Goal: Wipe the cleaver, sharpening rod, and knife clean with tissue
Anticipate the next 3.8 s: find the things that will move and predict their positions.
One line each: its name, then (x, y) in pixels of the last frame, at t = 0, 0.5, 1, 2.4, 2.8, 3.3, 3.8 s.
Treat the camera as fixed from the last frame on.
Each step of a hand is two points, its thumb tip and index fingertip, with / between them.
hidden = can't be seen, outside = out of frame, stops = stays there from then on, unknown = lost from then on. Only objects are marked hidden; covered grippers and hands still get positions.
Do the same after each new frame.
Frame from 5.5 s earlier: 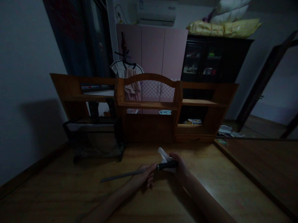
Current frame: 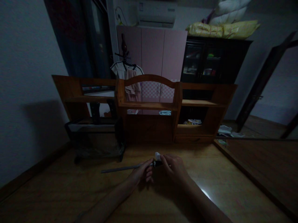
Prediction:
right hand: (163, 157)/(162, 163) (164, 156)/(163, 162) (162, 159)/(163, 166) (159, 163)/(154, 159) (158, 162)/(154, 163) (159, 162)/(159, 167) (161, 160)/(161, 166)

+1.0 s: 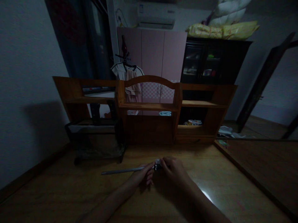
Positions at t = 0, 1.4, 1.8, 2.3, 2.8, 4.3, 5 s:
white tissue: (158, 162) (153, 156) (153, 158) (155, 162) (157, 164) (154, 156) (157, 154)
right hand: (163, 160)/(163, 167) (159, 164)/(154, 160) (159, 164)/(155, 164) (160, 163)/(159, 168) (161, 162)/(161, 167) (158, 166)/(151, 159) (161, 164)/(154, 158)

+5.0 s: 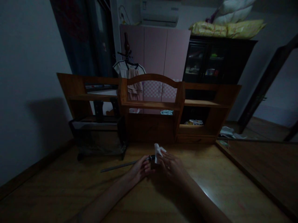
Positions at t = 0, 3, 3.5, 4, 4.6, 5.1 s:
steel sharpening rod with black handle: hidden (139, 163) (141, 164) (139, 168) stops
white tissue: (159, 152) (161, 154) (161, 156) (156, 157) (157, 156) (165, 153)
right hand: (162, 162)/(155, 156) (163, 159)/(160, 161) (163, 161)/(161, 162) (161, 163)/(155, 162) (162, 161)/(157, 160) (168, 154)/(164, 158)

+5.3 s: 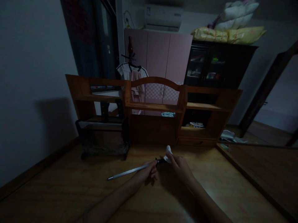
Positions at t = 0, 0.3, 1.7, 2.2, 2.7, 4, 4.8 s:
steel sharpening rod with black handle: (142, 167) (142, 169) hidden (142, 167) (139, 166) (141, 172) (143, 175)
white tissue: (168, 154) (158, 157) (157, 165) (163, 168) hidden (164, 168) (165, 168)
right hand: (170, 156)/(165, 159) (163, 163)/(156, 156) (160, 165)/(157, 172) (166, 162)/(157, 162) unknown

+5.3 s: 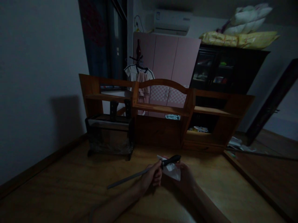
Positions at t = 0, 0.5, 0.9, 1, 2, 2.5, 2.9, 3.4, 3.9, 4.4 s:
right hand: (176, 164)/(166, 157) (172, 166)/(167, 164) (174, 166)/(166, 160) (175, 165)/(167, 160) (173, 162)/(166, 160) (173, 162)/(165, 160) (173, 163)/(166, 161) (173, 162)/(166, 162) (173, 162)/(167, 164) (172, 162)/(167, 167)

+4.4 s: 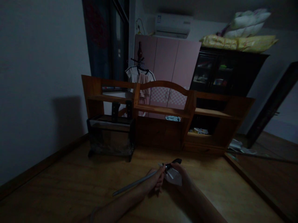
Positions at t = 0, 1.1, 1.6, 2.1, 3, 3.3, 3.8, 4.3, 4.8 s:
steel sharpening rod with black handle: (149, 177) (148, 175) (147, 173) (148, 171) (149, 168) (150, 167) (149, 172) (145, 170) (104, 98)
white tissue: (174, 177) (176, 169) (179, 149) (176, 153) (183, 166) (187, 166) (186, 169) (187, 171) (184, 174)
right hand: (173, 163)/(168, 168) (181, 158)/(172, 156) (180, 163)/(178, 152) (179, 162)/(172, 155) (175, 162)/(175, 166) (178, 162)/(177, 165) (178, 166)/(174, 167) (187, 159)/(180, 160) (183, 168)/(178, 157)

